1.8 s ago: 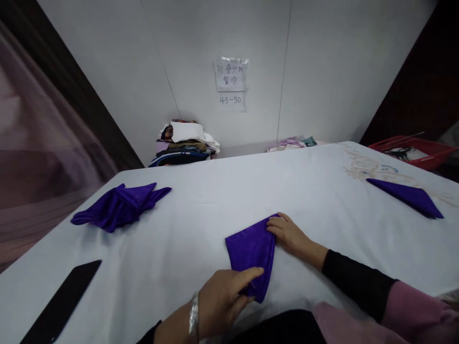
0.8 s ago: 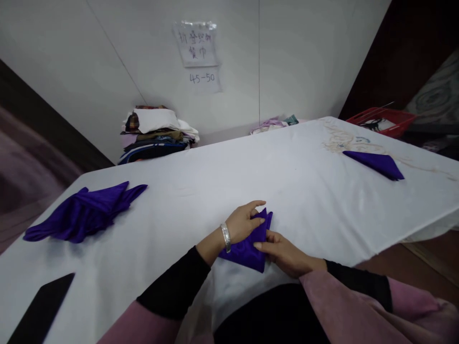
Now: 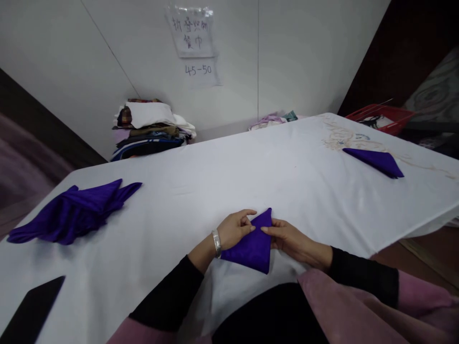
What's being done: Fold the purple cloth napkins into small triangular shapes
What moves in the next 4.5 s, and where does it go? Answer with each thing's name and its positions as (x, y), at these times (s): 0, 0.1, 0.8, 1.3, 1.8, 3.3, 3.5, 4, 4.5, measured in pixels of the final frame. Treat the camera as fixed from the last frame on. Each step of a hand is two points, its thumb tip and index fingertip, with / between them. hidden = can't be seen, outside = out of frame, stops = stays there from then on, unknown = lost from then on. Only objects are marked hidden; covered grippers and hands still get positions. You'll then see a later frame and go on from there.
purple cloth napkin: (254, 247) (254, 246) (257, 243) (250, 240) (250, 240) (252, 222) (241, 217) (239, 215) (232, 212)
left hand: (255, 228)/(258, 215) (255, 228)/(258, 215) (253, 240)/(260, 228) (262, 269)/(266, 255) (252, 265)/(257, 253) (242, 229)/(248, 222) (237, 211)/(238, 211) (234, 212)/(232, 199) (252, 231)/(248, 210)
right hand: (262, 230)/(257, 226) (264, 225)/(260, 222) (266, 218)/(265, 220) (265, 214)/(266, 216) (265, 213)/(266, 214) (271, 211)/(261, 209) (267, 218)/(261, 216) (264, 215)/(265, 216) (249, 235)/(240, 209)

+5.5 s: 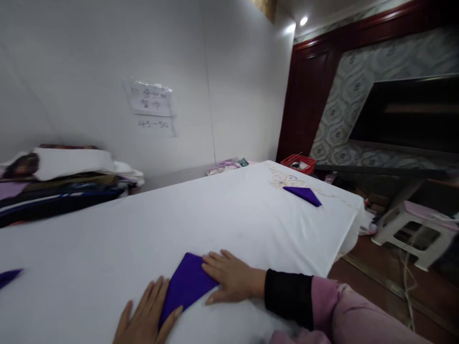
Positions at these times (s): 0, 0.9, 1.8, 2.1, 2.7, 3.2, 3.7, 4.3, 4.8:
purple cloth napkin: (186, 285) (190, 289) (197, 282) (197, 282) (198, 281) (199, 279) (199, 277) (198, 280) (198, 282)
right hand: (208, 309)/(201, 264) (212, 301)/(203, 270) (209, 302)/(202, 270) (207, 295)/(191, 270) (211, 300)/(202, 267) (238, 264)/(231, 258) (233, 274)/(225, 270) (219, 268)/(212, 259) (209, 270)/(203, 258)

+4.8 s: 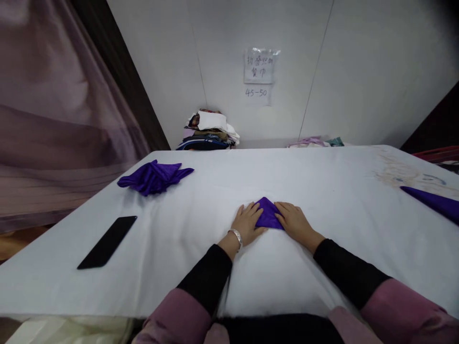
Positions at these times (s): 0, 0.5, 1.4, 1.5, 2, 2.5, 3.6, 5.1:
purple cloth napkin: (267, 216) (263, 215) (263, 214) (263, 215) (264, 213) (257, 217) stops
left hand: (266, 228)/(264, 210) (235, 222)/(239, 221) (234, 221)/(239, 219) (233, 222)/(238, 219) (255, 209)/(249, 206) (250, 214)/(243, 215) (260, 200)/(260, 204) (253, 196)/(254, 194)
right hand: (277, 214)/(273, 204) (277, 213)/(273, 204) (277, 213)/(273, 204) (277, 213)/(273, 204) (276, 213)/(274, 204) (269, 215)/(267, 209) (267, 208)/(264, 200) (271, 210)/(269, 208)

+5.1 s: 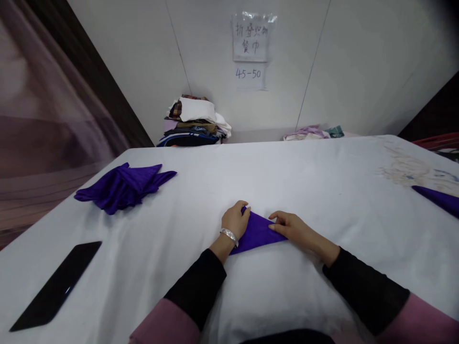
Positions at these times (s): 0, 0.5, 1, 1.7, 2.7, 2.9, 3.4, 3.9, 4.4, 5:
left hand: (248, 208)/(249, 204) (271, 234)/(263, 213) (267, 232)/(262, 212) (269, 233)/(263, 211) (271, 235)/(264, 212) (275, 241)/(266, 212) (271, 240)/(271, 216) (273, 244)/(279, 229) (273, 243)/(279, 226) (272, 242)/(278, 224)
right hand: (270, 226)/(268, 222) (273, 225)/(274, 220) (272, 247)/(264, 220) (293, 233)/(290, 234) (288, 238)/(284, 231) (288, 233)/(283, 231) (292, 230)/(283, 228) (293, 231)/(283, 228) (292, 234)/(286, 231) (293, 230)/(285, 227)

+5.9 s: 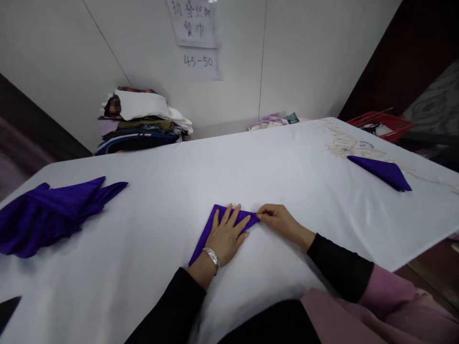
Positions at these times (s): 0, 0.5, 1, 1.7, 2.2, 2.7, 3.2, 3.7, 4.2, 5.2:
left hand: (246, 232)/(250, 216) (246, 232)/(249, 217) (246, 232)/(247, 214) (245, 230)/(246, 214) (236, 231)/(244, 214) (240, 239)/(241, 220) (240, 241)/(243, 223) (239, 241)/(241, 222) (221, 268)/(207, 240) (195, 265)/(200, 256)
right hand: (259, 215)/(257, 219) (263, 214)/(260, 216) (262, 219)/(258, 214) (260, 216)/(254, 217) (261, 213)/(256, 219) (266, 218)/(255, 217) (243, 255)/(233, 226) (237, 244)/(235, 213) stops

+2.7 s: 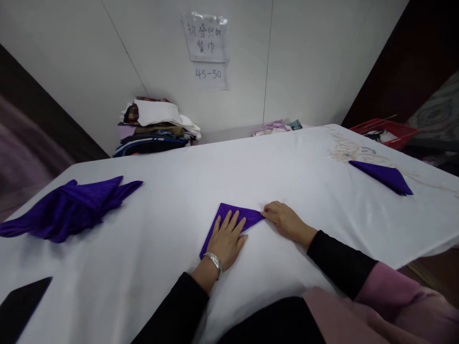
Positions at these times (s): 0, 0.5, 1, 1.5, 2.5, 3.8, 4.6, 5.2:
purple cloth napkin: (229, 222) (230, 221) (230, 222) (227, 228) (228, 228) (239, 219) stops
left hand: (245, 235)/(246, 218) (245, 237)/(248, 220) (243, 237)/(246, 219) (227, 261)/(214, 235) (203, 256)/(208, 250) (235, 231)/(232, 211) (241, 228)/(227, 210) (241, 227)/(228, 210)
right hand: (269, 216)/(259, 216) (248, 247)/(239, 221) (242, 239)/(240, 211) (243, 241)/(239, 213) (244, 241)/(240, 213) (219, 242)/(216, 213) (248, 236)/(243, 210) (277, 227)/(269, 213)

